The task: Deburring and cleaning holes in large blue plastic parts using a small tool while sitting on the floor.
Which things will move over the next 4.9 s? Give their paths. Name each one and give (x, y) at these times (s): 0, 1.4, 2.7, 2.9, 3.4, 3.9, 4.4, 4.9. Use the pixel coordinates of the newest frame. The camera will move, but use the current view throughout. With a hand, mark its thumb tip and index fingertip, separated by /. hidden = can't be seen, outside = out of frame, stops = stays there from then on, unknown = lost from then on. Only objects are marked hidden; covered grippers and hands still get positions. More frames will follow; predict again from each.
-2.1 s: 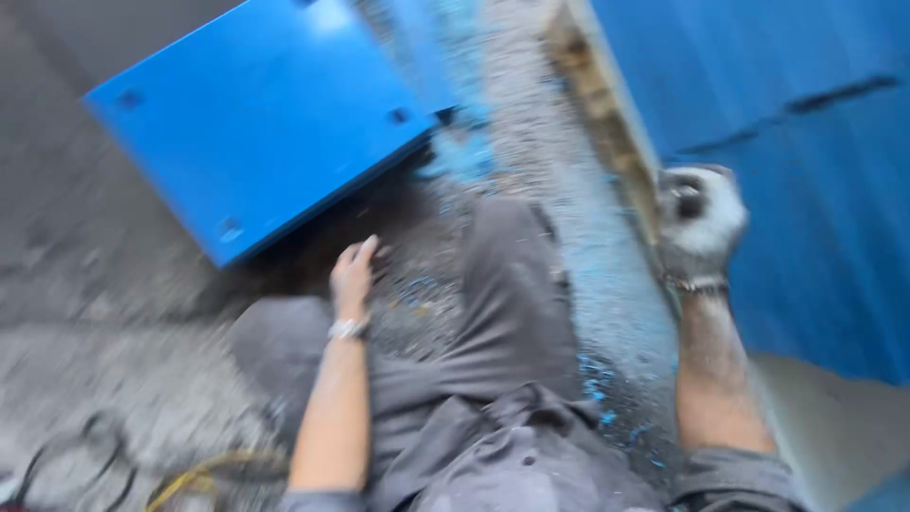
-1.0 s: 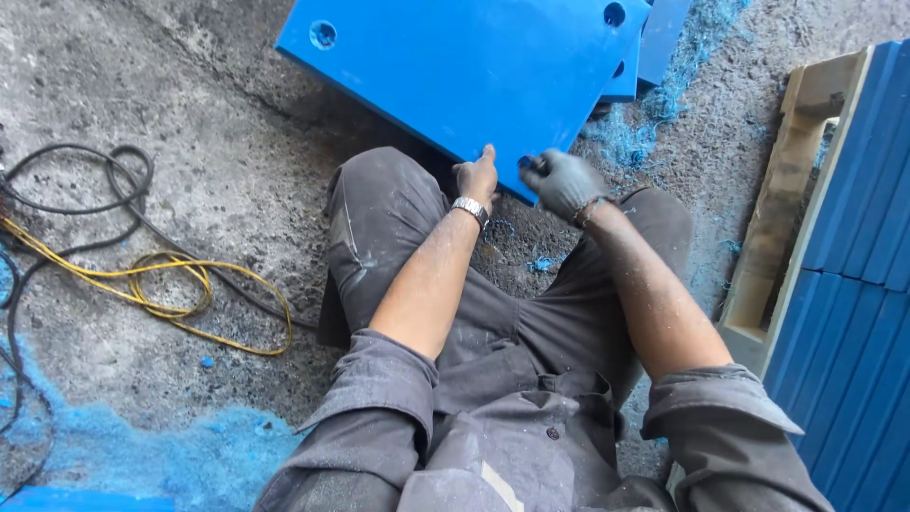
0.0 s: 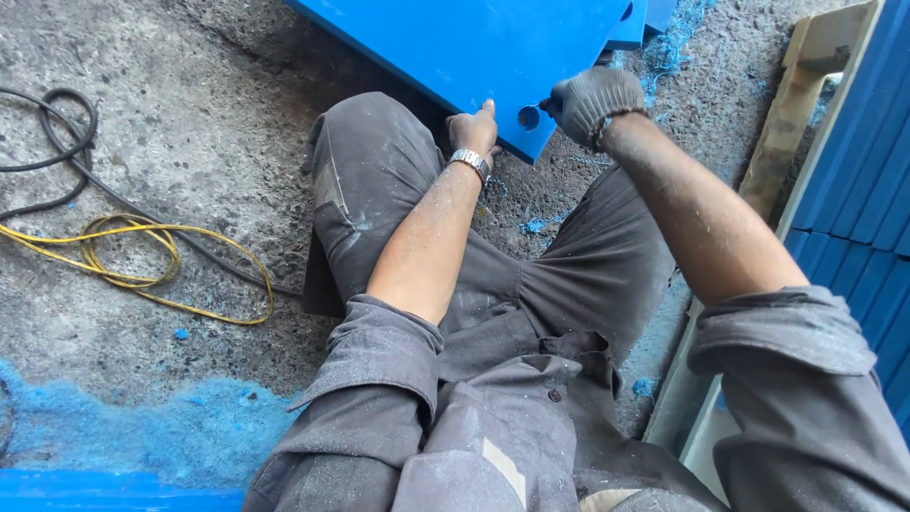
large blue plastic plate with corner holes: (483, 50) (452, 30) (494, 20) (481, 30) (491, 46) (481, 40) (491, 44) (481, 40)
small dark-handled deburring tool: (547, 105) (508, 136) (560, 80) (505, 117) (536, 112) (501, 109) (521, 124) (517, 87)
left hand: (492, 100)/(468, 116) (463, 95)/(425, 114) (475, 69)/(475, 82) (445, 63)/(414, 66) (468, 77)/(453, 111) stops
right hand: (547, 108)/(564, 111) (500, 144)/(520, 134) (553, 91)/(571, 80) (510, 130)/(525, 121) (528, 118)/(539, 108) (523, 95)/(538, 89) (525, 126)/(540, 133) (516, 90)/(549, 81)

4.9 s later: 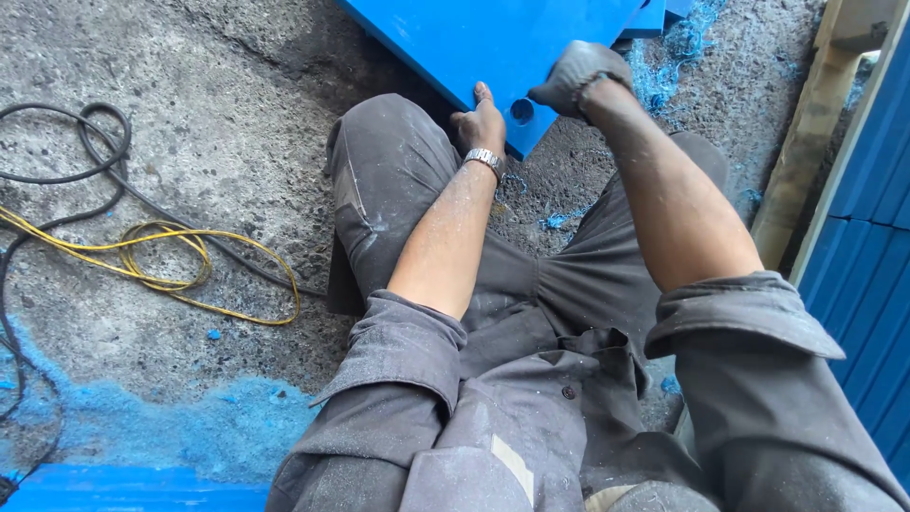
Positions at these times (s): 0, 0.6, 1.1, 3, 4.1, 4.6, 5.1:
large blue plastic plate with corner holes: (498, 50) (500, 38) (487, 6) outside (566, 25) (574, 35) (558, 43)
small dark-handled deburring tool: (533, 95) (478, 123) (603, 2) hidden hidden (579, 91) (599, 109)
left hand: (480, 82)/(466, 121) (423, 48)/(423, 46) (474, 57)/(474, 58) (439, 42)/(463, 61) (441, 51)/(469, 64) (527, 64)/(529, 73) (539, 77)/(527, 87)
right hand: (532, 99)/(565, 90) (469, 132)/(478, 119) (580, 35)/outside unknown

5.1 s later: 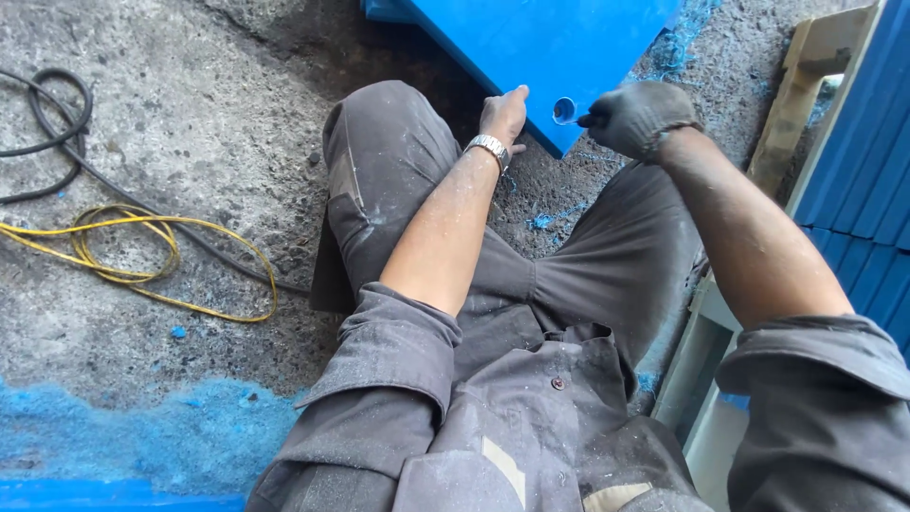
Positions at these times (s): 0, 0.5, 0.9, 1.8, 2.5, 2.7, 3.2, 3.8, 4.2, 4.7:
large blue plastic plate with corner holes: (547, 50) (551, 55) (539, 55) (546, 43) (484, 22) (480, 32) (497, 44) (527, 42) (532, 40) (540, 50)
small dark-handled deburring tool: (587, 121) (591, 103) (576, 110) (545, 123) (539, 57) (568, 78) (541, 109) (584, 95) (568, 77) (578, 116)
left hand: (527, 84)/(513, 93) (522, 89)/(517, 97) (516, 83)/(513, 99) (504, 61)/(464, 77) (461, 39)/(458, 53) (493, 92)/(463, 117) (485, 80)/(446, 93) (513, 81)/(488, 93) (515, 85)/(494, 95) (518, 84)/(498, 93)
right hand: (586, 121)/(595, 113) (589, 112)/(599, 112) (562, 105)/(587, 102) (544, 135)/(559, 108) (528, 72)/(542, 43) (565, 87)/(584, 52) (543, 121)/(549, 92) (587, 98)/(586, 87) (581, 78)/(587, 67) (567, 117)/(584, 119)

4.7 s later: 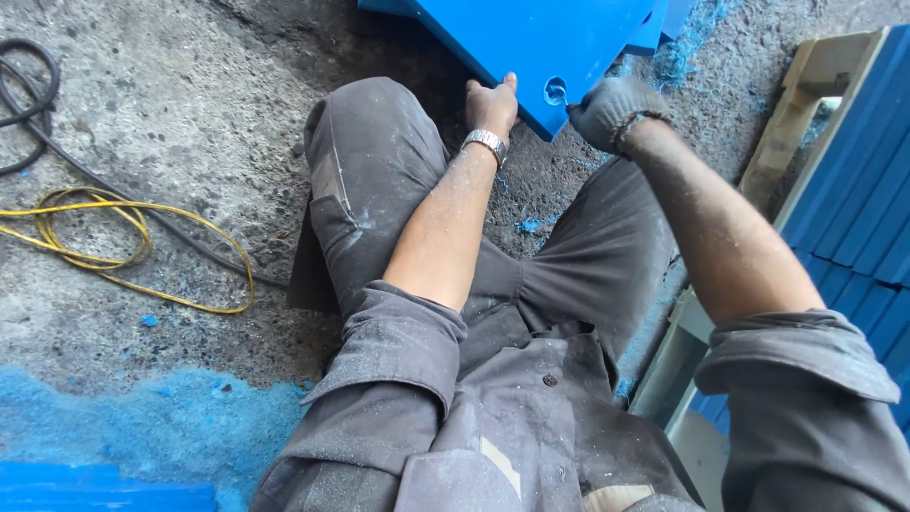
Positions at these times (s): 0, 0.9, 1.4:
small dark-handled deburring tool: (573, 110) (560, 96) hidden
right hand: (562, 109)/(579, 113) (557, 95)/(579, 94) (561, 76)/(578, 67)

